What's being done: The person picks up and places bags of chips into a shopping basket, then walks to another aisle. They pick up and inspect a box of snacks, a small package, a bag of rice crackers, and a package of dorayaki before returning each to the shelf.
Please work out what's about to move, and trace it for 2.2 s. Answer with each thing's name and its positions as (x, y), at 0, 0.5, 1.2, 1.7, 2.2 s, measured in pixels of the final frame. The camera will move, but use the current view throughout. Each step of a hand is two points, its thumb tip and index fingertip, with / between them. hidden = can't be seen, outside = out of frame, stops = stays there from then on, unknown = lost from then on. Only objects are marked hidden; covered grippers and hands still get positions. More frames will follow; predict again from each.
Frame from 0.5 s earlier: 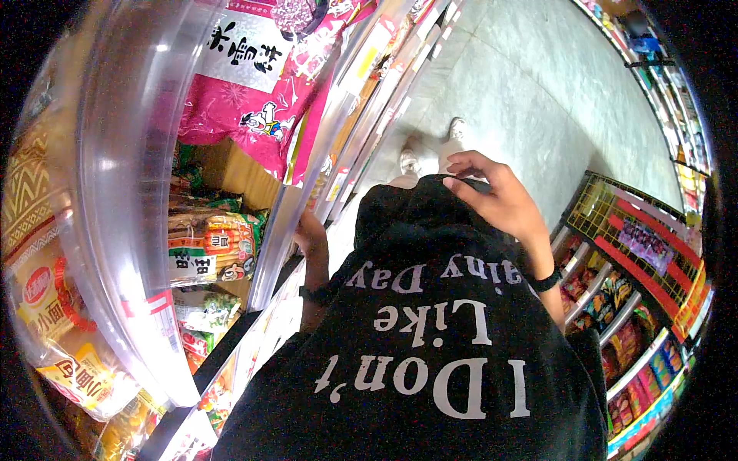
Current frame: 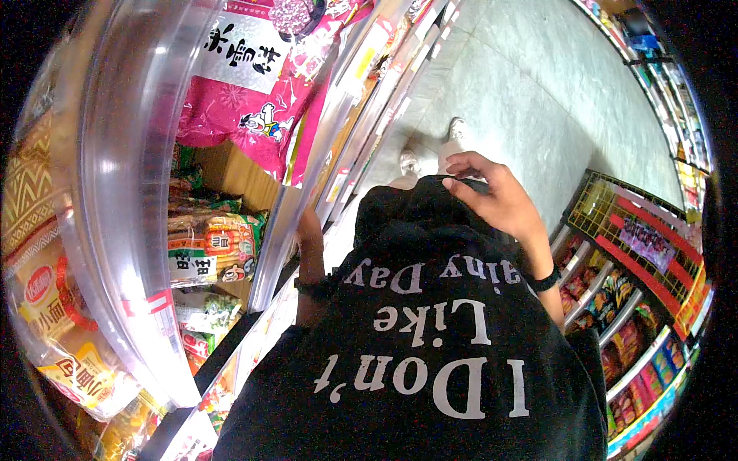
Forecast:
left hand: (298, 190)/(293, 186) (303, 193)/(293, 188) (367, 118)/(345, 96) (368, 117)/(340, 88) (383, 46)/(361, 56)
right hand: (449, 183)/(451, 161) (453, 183)/(457, 162) (452, 185)/(455, 164) (472, 176)/(474, 160) (517, 122)/(513, 108)

